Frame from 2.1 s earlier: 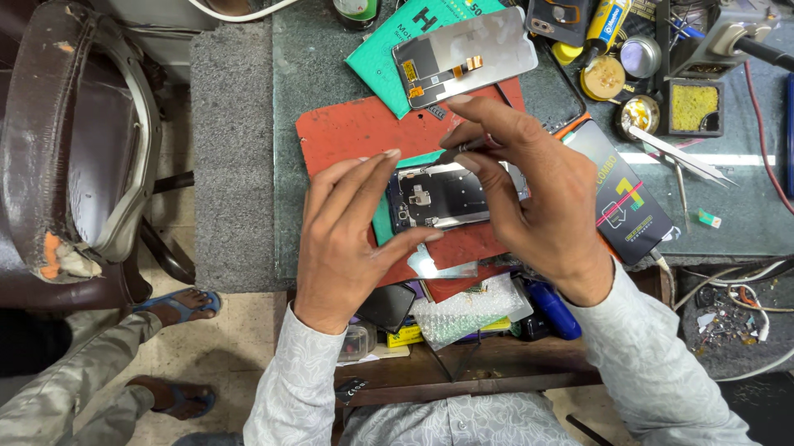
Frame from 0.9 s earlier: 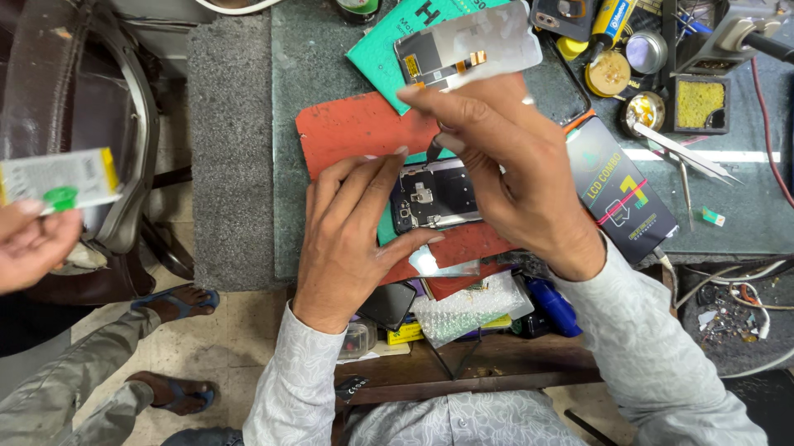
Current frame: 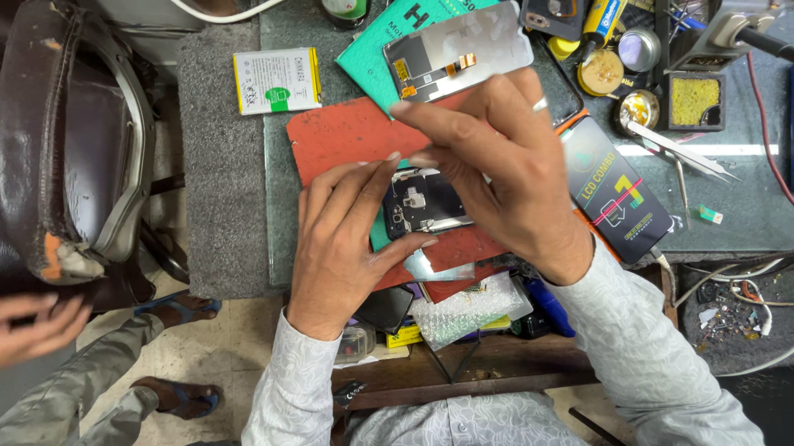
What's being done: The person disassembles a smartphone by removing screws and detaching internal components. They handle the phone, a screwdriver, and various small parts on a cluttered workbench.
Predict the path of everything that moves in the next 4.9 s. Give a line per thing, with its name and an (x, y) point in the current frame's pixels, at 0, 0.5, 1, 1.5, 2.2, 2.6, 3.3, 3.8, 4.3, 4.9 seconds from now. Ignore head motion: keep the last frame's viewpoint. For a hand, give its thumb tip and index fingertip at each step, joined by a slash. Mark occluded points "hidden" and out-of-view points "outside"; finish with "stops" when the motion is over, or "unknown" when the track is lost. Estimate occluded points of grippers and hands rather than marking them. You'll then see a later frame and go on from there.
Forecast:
blue phone chassis with exposed interior: (442, 198) (457, 191) (453, 187) (458, 185) (462, 186) (463, 185) (462, 160) (508, 154) (512, 139) (564, 177)
precision screwdriver with red cap: hidden hidden outside (637, 0) (652, 13) (654, 15) (563, 110) hidden hidden hidden
left hand: (433, 243)/(390, 161) (437, 243)/(394, 155) (440, 243)/(417, 163) (448, 254)/(445, 196) (447, 253)/(451, 196) (448, 250)/(453, 195) (445, 218)/(444, 152) (495, 196)/(471, 133) (516, 197)/(489, 149) (605, 352)/(459, 177)
right hand: (428, 148)/(410, 115) (567, 17)/outside (629, 21)/outside (627, 25)/outside (637, 37)/outside (639, 37)/outside (574, 122)/(616, 121) (554, 179)/(554, 149) (519, 143)/(509, 112) (637, 227)/(649, 195)

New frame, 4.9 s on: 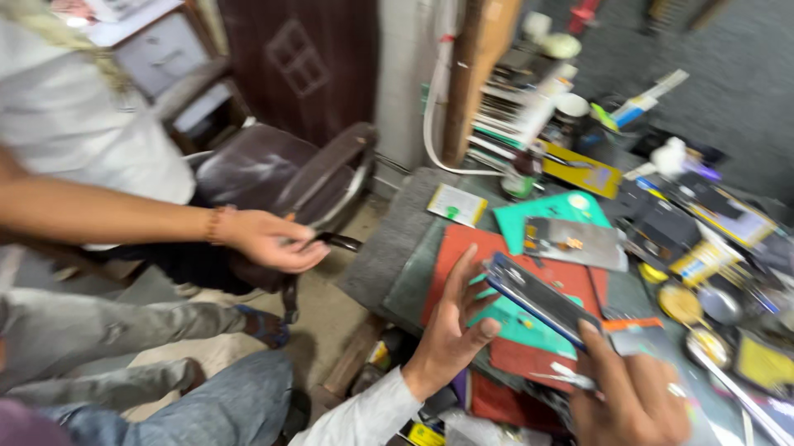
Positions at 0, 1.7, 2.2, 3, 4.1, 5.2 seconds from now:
smartphone with LCD COMBO screen film: hidden (632, 365) (618, 378) (523, 320) (532, 316) (649, 410)
left hand: (492, 329)/(474, 247) (347, 166)/(356, 144) (494, 319)/(507, 293) (535, 342)/(549, 288) (546, 330)/(554, 276) (637, 213)/(628, 196)
right hand: (587, 367)/(586, 330) (626, 399)/(692, 373) (630, 399)/(672, 391) (555, 345)/(551, 335) (559, 338)/(556, 331) (638, 435)/(648, 412)

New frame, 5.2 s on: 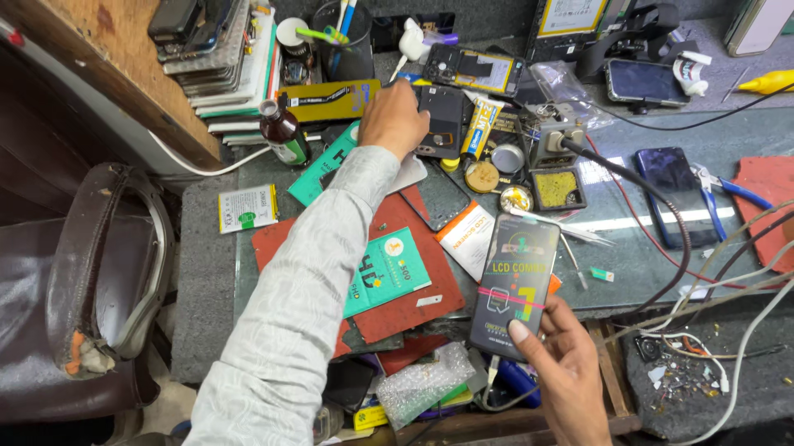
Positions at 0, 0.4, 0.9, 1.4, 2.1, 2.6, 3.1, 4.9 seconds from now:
smartphone with LCD COMBO screen film: (515, 286) (526, 285) (520, 284) (517, 273) (533, 239) (530, 238) (529, 238) (437, 260)
dark gray phone back cover with orange flex cable: (440, 121) (440, 122) (400, 153) (163, 229) outside outside outside hidden
left hand: (423, 116)/(408, 102) (426, 123)/(417, 116) (370, 162)/(370, 148) (113, 254)/(115, 233) outside outside outside (110, 264)/(90, 224)
right hand: (513, 327)/(512, 298) (525, 325)/(525, 294) (521, 327)/(524, 294) (517, 320)/(522, 285) (528, 275)/(531, 244) (522, 266)/(522, 246) (522, 268)/(523, 248) (438, 308)/(442, 274)

